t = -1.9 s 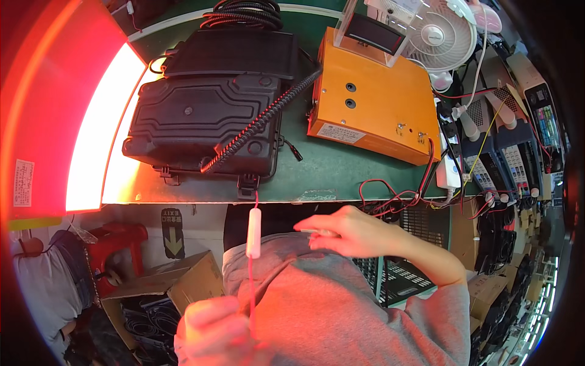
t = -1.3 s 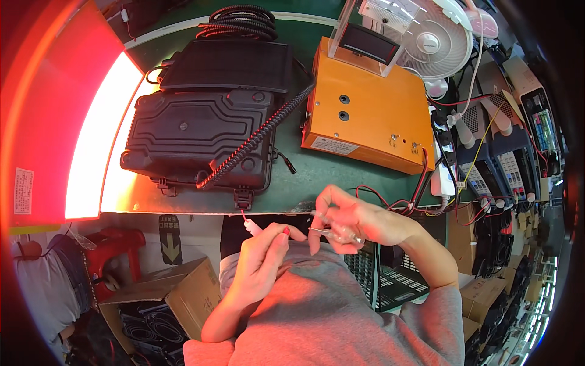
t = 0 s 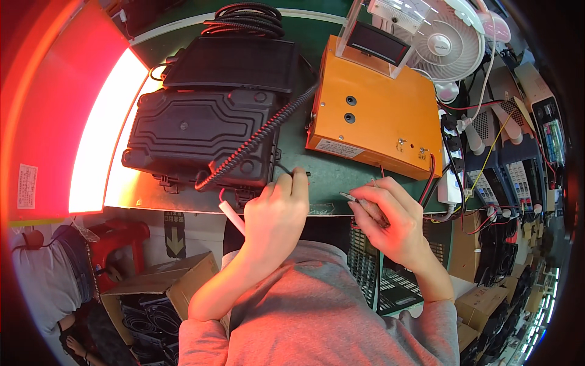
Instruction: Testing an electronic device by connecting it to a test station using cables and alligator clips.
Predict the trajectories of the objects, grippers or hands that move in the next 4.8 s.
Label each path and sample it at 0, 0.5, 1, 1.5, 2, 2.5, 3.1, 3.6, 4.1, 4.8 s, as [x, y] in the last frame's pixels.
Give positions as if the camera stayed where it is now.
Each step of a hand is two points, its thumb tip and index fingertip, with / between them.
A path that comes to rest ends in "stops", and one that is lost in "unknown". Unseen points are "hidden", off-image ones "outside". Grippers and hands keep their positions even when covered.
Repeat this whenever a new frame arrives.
alligator clip test leads: [361, 203] [325, 221] [327, 215] [316, 210] [335, 229] [322, 221] [320, 217] [313, 214] stops
left hand: [291, 190]/[295, 167] [297, 225]/[296, 216] [297, 222]/[300, 215] [298, 221]/[300, 209] [270, 226]/[277, 204] [279, 231]/[282, 215] [294, 222]/[299, 214] stops
right hand: [355, 203]/[356, 189] [331, 227]/[326, 217] [332, 227]/[323, 216] [327, 220]/[318, 206] [349, 261]/[351, 234] [329, 232]/[331, 213] [326, 228]/[327, 212] [328, 223]/[322, 209] [331, 226]/[322, 209] [329, 220]/[325, 211]

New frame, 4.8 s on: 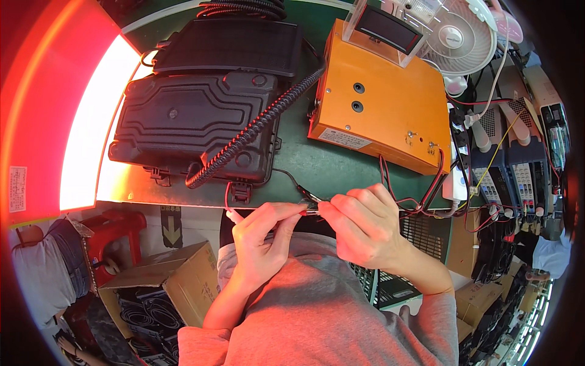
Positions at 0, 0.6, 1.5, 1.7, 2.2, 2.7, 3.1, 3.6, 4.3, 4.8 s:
black plastic device with hinged lid: [199, 112] [199, 112] [214, 104] [232, 112] [236, 138] [235, 137] [240, 139] [243, 138] [237, 132] [237, 135]
red wire with white fuse holder: [235, 217] [235, 216] [280, 240] stops
alligator clip test leads: [314, 209] [316, 208] [359, 230] stops
left hand: [294, 212]/[299, 204] [296, 214]/[303, 204] [168, 161]/[214, 74] [199, 177]/[262, 80] [260, 201]/[328, 122] [265, 218]/[310, 129] [258, 216]/[319, 124] [259, 217]/[299, 129] [256, 225]/[293, 128] [255, 226]/[285, 129]
right hand: [331, 215]/[327, 207] [337, 219]/[325, 206] [306, 270]/[301, 263] [301, 285]/[276, 273] [280, 239]/[270, 226] [286, 257]/[274, 240] [406, 202]/[407, 188] [445, 146]/[435, 113] [405, 131]/[409, 94] [341, 261]/[344, 250]

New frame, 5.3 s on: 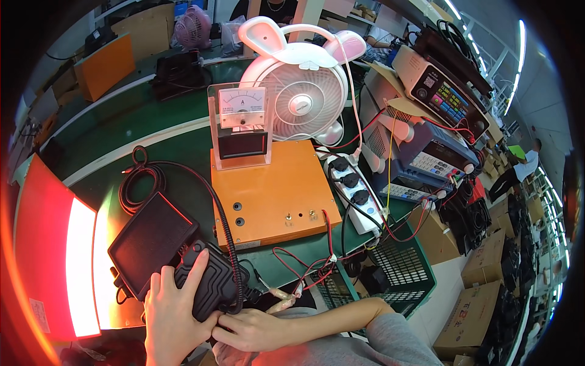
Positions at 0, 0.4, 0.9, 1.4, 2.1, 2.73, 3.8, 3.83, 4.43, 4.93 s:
black plastic device with hinged lid: [181, 265] [179, 267] [177, 266] [173, 266] [175, 266] [176, 267] [186, 279] [187, 280] [177, 276] [181, 277]
coiled black corrugated cable: [143, 186] [143, 186] [143, 186] [144, 186] [303, 221] [281, 259] [278, 254] stops
left hand: [212, 318]/[200, 253] [217, 315]/[206, 253] [223, 311]/[214, 249] [221, 311]/[210, 250] [222, 318]/[210, 256] [222, 319]/[211, 256] [144, 328]/[120, 307] [146, 329]/[124, 307] [129, 303]/[135, 284] [136, 304]/[139, 287]
right hand: [230, 343]/[222, 330] outside/[247, 357] [160, 176]/[168, 153] [149, 180]/[161, 165] [299, 192]/[264, 179] [255, 229]/[258, 221] [319, 235]/[318, 206] [319, 235]/[318, 207] [317, 236]/[315, 209] [298, 239]/[289, 207]

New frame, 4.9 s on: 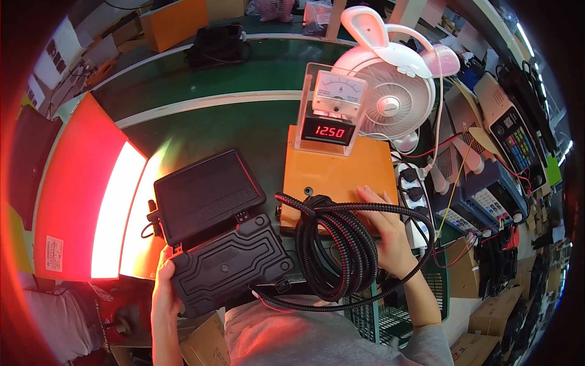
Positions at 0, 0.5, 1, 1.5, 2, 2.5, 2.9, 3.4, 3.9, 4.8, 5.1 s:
black plastic device with hinged lid: [222, 242] [223, 240] [185, 249] [159, 241] [141, 221] [143, 219] [139, 214] [145, 239] [150, 246] stops
coiled black corrugated cable: [335, 247] [335, 247] [345, 238] [323, 245] [207, 200] [199, 205] [203, 205] [215, 177] [210, 174] stops
red wire with white fuse holder: [261, 299] [261, 299] [261, 299] [261, 299] [261, 299] [261, 299] [261, 299] [261, 299] [261, 299] [239, 253] [248, 185]
left hand: [168, 259]/[174, 241] [172, 261]/[180, 242] [148, 294]/[158, 265] [126, 284]/[140, 259] [96, 240]/[98, 224] [158, 110]/[195, 73] [99, 209]/[109, 186] [104, 259]/[109, 247] [127, 289]/[115, 282] [237, 268]/[238, 251] [234, 254]/[232, 229]
right hand: [353, 236]/[356, 204] [306, 242]/[308, 184] [310, 207]/[321, 185] [291, 207]/[293, 173] [203, 168]/[202, 155] [193, 180]/[190, 163] [194, 176]/[193, 161] [207, 152]/[203, 128] [304, 171]/[278, 155] [281, 273]/[283, 265] [276, 274]/[267, 252]

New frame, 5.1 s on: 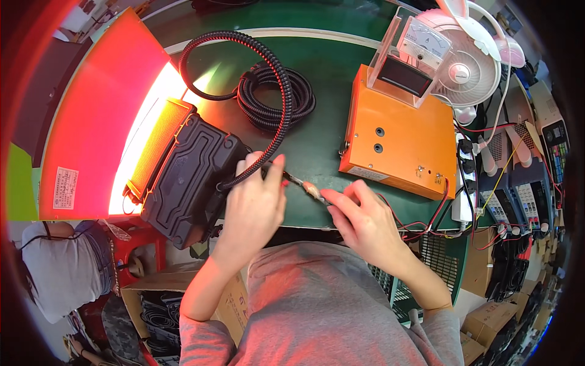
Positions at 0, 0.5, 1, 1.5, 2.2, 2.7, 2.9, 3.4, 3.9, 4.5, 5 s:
black plastic device with hinged lid: [188, 174] [188, 174] [194, 157] [235, 102] [279, 8] outside stops
coiled black corrugated cable: [276, 97] [276, 97] [273, 99] [392, 71] outside outside stops
red wire with white fuse holder: [314, 115] [338, 29] outside outside outside outside outside outside outside hidden hidden
alligator clip test leads: [316, 194] [304, 182] [321, 222] stops
black plastic device with hinged lid: outside outside outside outside outside outside outside outside outside [247, 63] [254, 67]
coiled black corrugated cable: hidden hidden hidden hidden hidden hidden hidden outside [231, 40] [276, 171] [307, 184]
left hand: [283, 190]/[288, 161] [285, 186]/[283, 175] [220, 205]/[173, 163] [219, 142]/[174, 90] [253, 13]/[275, 7] [222, 15]/[213, 6] [228, 15]/[211, 3] outside outside [159, 110]/[230, 97] [317, 224]/[315, 198]
right hand: [328, 218]/[324, 191] [306, 189]/[310, 184] [285, 141]/[283, 96] [445, 38]/[403, 43] outside [271, 36]/[283, 17] [267, 61]/[278, 37] [299, 50]/[297, 14] [323, 77]/outside [298, 101]/[239, 65] [325, 67]/[281, 57]

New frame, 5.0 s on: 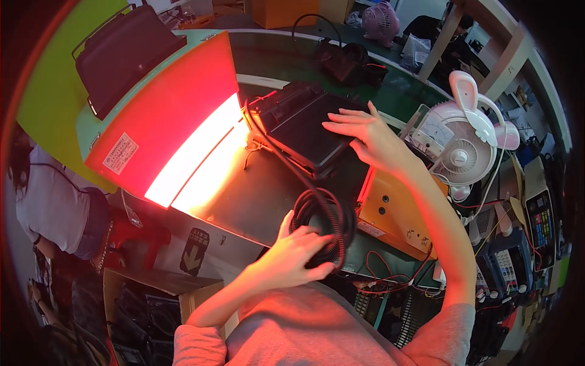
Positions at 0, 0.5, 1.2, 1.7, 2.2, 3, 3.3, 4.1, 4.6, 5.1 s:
alligator clip test leads: [326, 259] [326, 259] [326, 259] [326, 259] [326, 259] [346, 282] [337, 271] [320, 257] [316, 250] [315, 250]
black plastic device with hinged lid: [306, 126] [311, 149] [291, 139] [302, 164] [303, 170] stops
coiled black corrugated cable: [322, 227] [299, 101] [335, 116] [335, 116] [335, 116] [335, 116] [335, 116] [335, 116] [335, 116] hidden
red wire with white fuse holder: [263, 97] hidden hidden [282, 225] [272, 245] [296, 254] [284, 241] [281, 232] [293, 238] [291, 236]
left hand: [322, 260]/[325, 240] [331, 151]/[313, 141] [274, 127]/[245, 142] [288, 239]/[283, 219] [239, 259]/[241, 245] [305, 293]/[305, 287] [291, 258]/[298, 245] [303, 251]/[306, 241] stops
right hand: [356, 140]/[327, 125] [371, 166]/[359, 150] [339, 191]/[313, 160] [366, 179]/[354, 160] [319, 319]/[312, 305] [340, 276]/[324, 280] [334, 275]/[332, 261] [328, 259]/[326, 251] [324, 252]/[326, 251] [326, 255]/[321, 247]

